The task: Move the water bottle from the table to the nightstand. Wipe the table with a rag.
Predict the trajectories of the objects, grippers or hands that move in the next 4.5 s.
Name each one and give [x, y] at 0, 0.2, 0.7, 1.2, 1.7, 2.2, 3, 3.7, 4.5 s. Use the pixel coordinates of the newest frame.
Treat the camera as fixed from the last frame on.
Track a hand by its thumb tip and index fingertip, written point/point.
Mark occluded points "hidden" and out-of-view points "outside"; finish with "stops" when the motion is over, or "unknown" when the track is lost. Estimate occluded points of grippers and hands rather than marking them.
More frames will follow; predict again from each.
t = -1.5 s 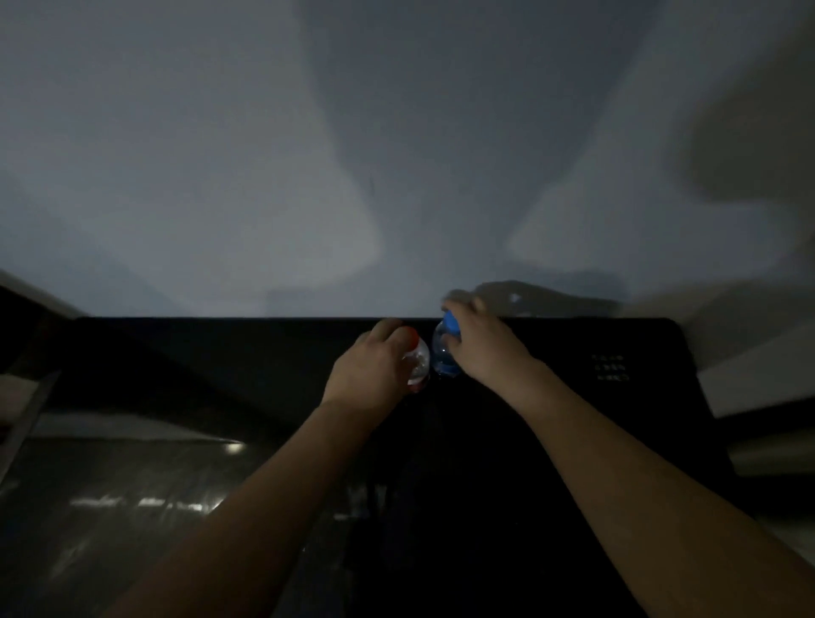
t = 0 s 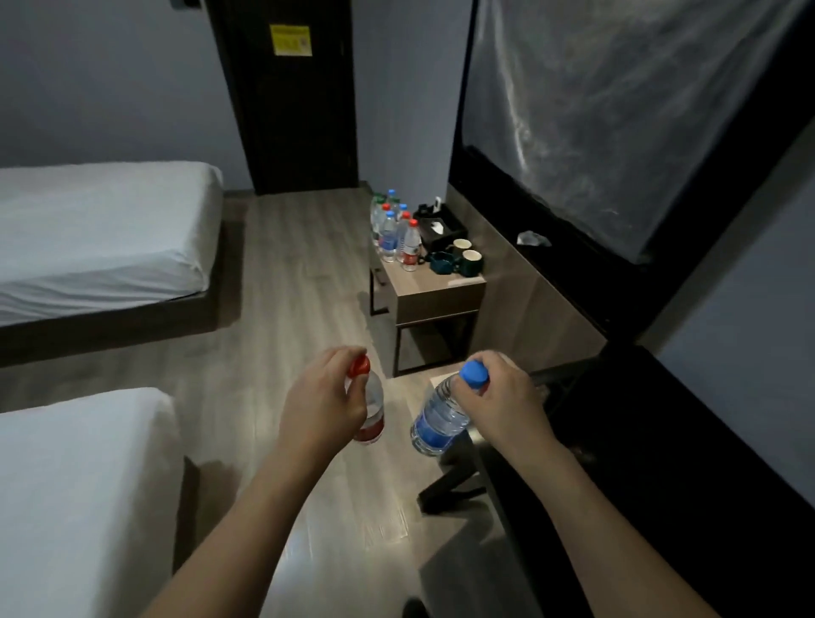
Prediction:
red-capped water bottle: [367, 403] [343, 351] [322, 230] [365, 182] [392, 190] [399, 225] [395, 214] [391, 203] hidden
blue-capped water bottle: [444, 412] [413, 365] [368, 264] [395, 215] [413, 224] [417, 249] stops
left hand: [368, 375]/[366, 348] [344, 329]/[344, 310] [317, 230]/[321, 220] [371, 188]/[375, 184] [392, 200]/[395, 201] [395, 235]/[397, 234] [400, 225]/[403, 224] [409, 189]/[416, 187] [418, 199]/[426, 197]
right hand: [453, 377]/[464, 369] [411, 336]/[421, 327] [368, 251]/[374, 246] [396, 207]/[402, 205] [414, 217]/[420, 216] [415, 240]/[420, 241] [419, 227]/[432, 228] [427, 197]/[441, 193] [430, 210]/[446, 208]

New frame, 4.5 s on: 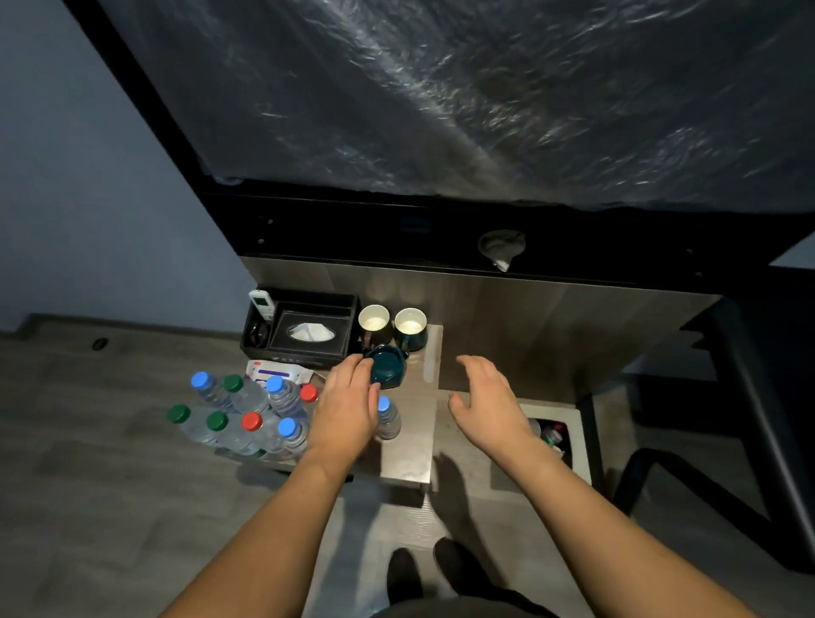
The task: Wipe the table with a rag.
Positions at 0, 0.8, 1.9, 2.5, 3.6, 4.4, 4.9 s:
small white rag: [502, 247] [502, 247] [502, 247] [501, 250] [763, 319] outside outside
left hand: [373, 384]/[367, 360] [414, 383]/[410, 358] [485, 290]/[487, 277] [494, 266]/[491, 265] [736, 329]/[743, 309] outside outside
right hand: [454, 390]/[457, 352] [493, 400]/[499, 363] [548, 292]/[550, 265] [519, 262]/[517, 255] outside outside outside

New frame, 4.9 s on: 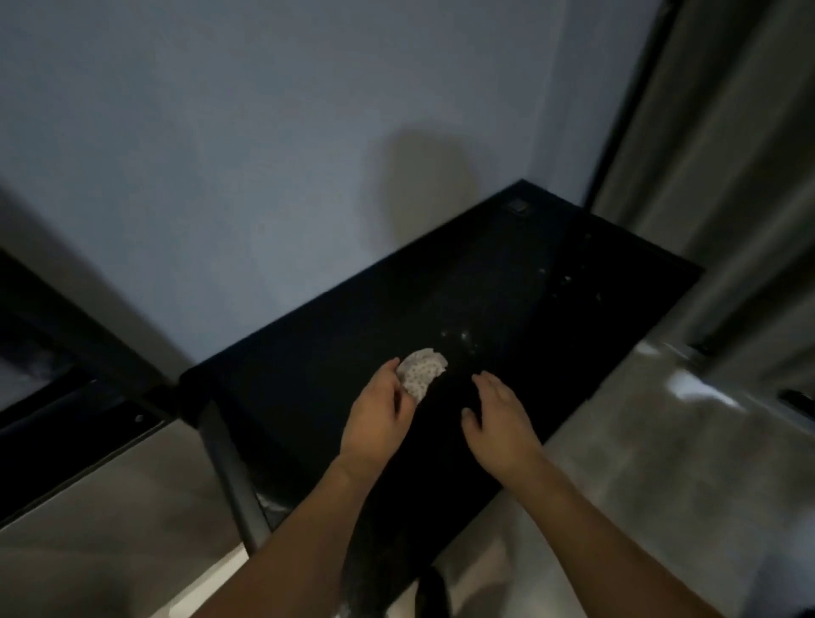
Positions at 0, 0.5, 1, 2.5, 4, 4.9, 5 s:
small white rag: [420, 371] [277, 377] [211, 359] [253, 416] [296, 467] [264, 350] [276, 362]
left hand: [412, 389]/[403, 373] [271, 387]/[268, 400] [210, 375]/[206, 375] [275, 423]/[258, 406] [299, 472]/[298, 475] [280, 357]/[273, 348] [293, 374]/[285, 361]
right hand: [463, 405]/[475, 370] [334, 368]/[325, 344] [273, 360]/[268, 341] [295, 399]/[285, 379] [318, 382]/[311, 364] [319, 370]/[312, 357] [319, 369]/[311, 356]

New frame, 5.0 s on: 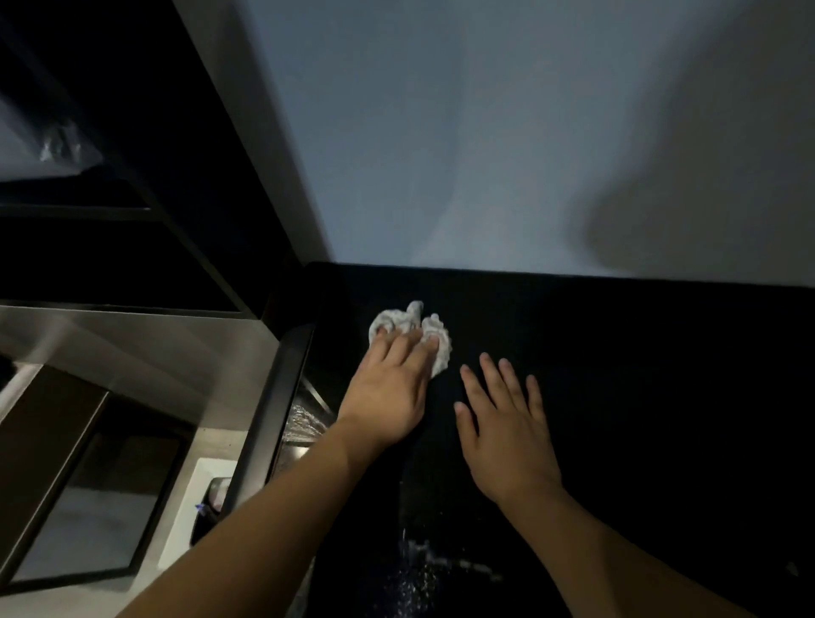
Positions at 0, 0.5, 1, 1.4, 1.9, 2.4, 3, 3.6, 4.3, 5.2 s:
small white rag: [413, 335] [412, 342] [420, 434] outside outside [408, 419] [475, 290] [466, 394] [466, 460] outside
left hand: [422, 369]/[427, 338] [427, 372]/[436, 337] [429, 465]/[431, 419] outside/[409, 609] outside [411, 442]/[406, 424] [483, 303]/[477, 283] [477, 413]/[466, 386] [478, 484]/[459, 431] outside
right hand: [462, 402]/[465, 361] [485, 430]/[491, 387] [493, 572]/[500, 502] [498, 588]/[505, 513] outside/[513, 551] [515, 462]/[522, 417] [515, 425]/[518, 384] [516, 429]/[520, 391] [540, 595]/[550, 510] outside/[569, 550]

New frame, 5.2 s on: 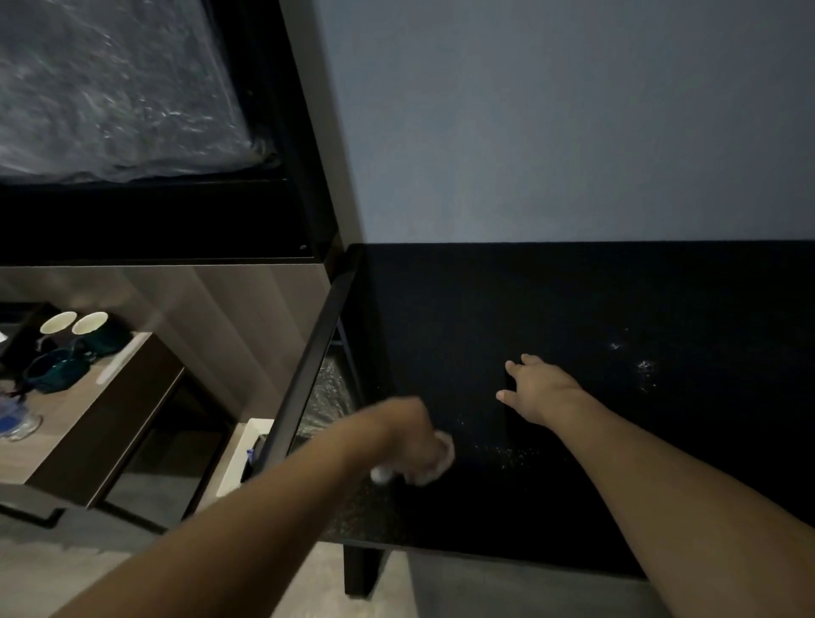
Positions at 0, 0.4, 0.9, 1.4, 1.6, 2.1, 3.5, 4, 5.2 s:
small white rag: [427, 461] [460, 302] [485, 248] [480, 254] [484, 273] [483, 326] [482, 544] [483, 293] [505, 306]
left hand: [436, 453]/[414, 473] [457, 299]/[457, 307] [485, 247]/[483, 256] [487, 266]/[480, 267] [491, 285]/[486, 280] [491, 336]/[488, 325] [471, 515]/[472, 524] [474, 287]/[475, 281] [513, 315]/[505, 307]
right hand: [499, 393]/[510, 361] [513, 331]/[519, 314] [519, 330]/[522, 315] [521, 327]/[523, 310] [523, 326]/[524, 310] [521, 330]/[525, 316] [532, 382]/[540, 354] [556, 293]/[558, 284] [552, 281]/[552, 274]

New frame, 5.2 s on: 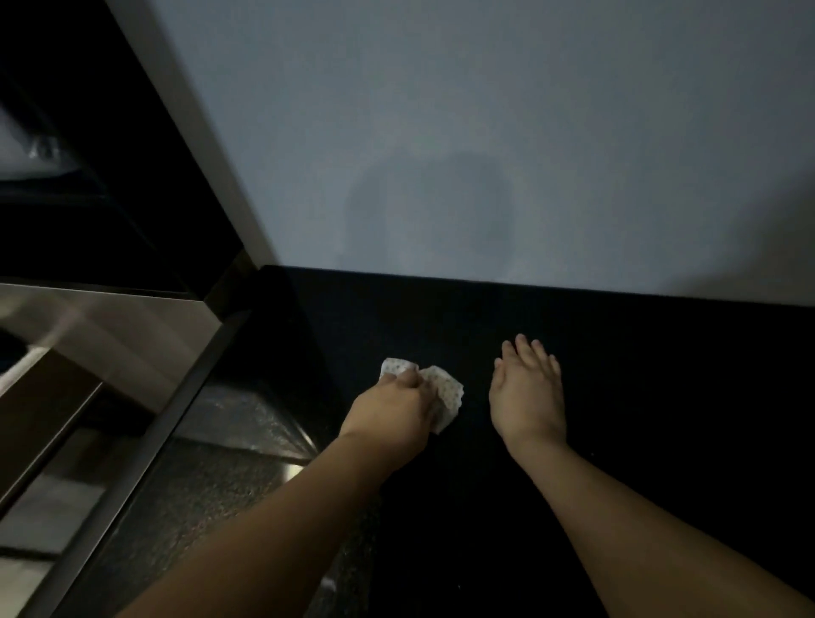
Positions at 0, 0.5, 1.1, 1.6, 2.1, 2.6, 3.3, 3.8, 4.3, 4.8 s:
small white rag: [429, 389] [430, 406] outside outside [407, 484] [477, 323] [495, 337] [486, 468] [477, 567] outside
left hand: [435, 407]/[433, 387] [434, 435]/[431, 408] outside/[390, 614] outside [393, 476]/[402, 485] [471, 317]/[473, 313] [513, 348]/[499, 332] [505, 495]/[491, 458] [492, 584]/[475, 562] outside
right hand: [501, 357]/[508, 340] [509, 405]/[516, 377] [493, 573]/[499, 495] [485, 572]/[503, 507] [549, 470]/[545, 436] [586, 351]/[595, 327] [584, 349]/[591, 331] [586, 385]/[591, 355] [665, 614]/[668, 541] outside/[677, 561]

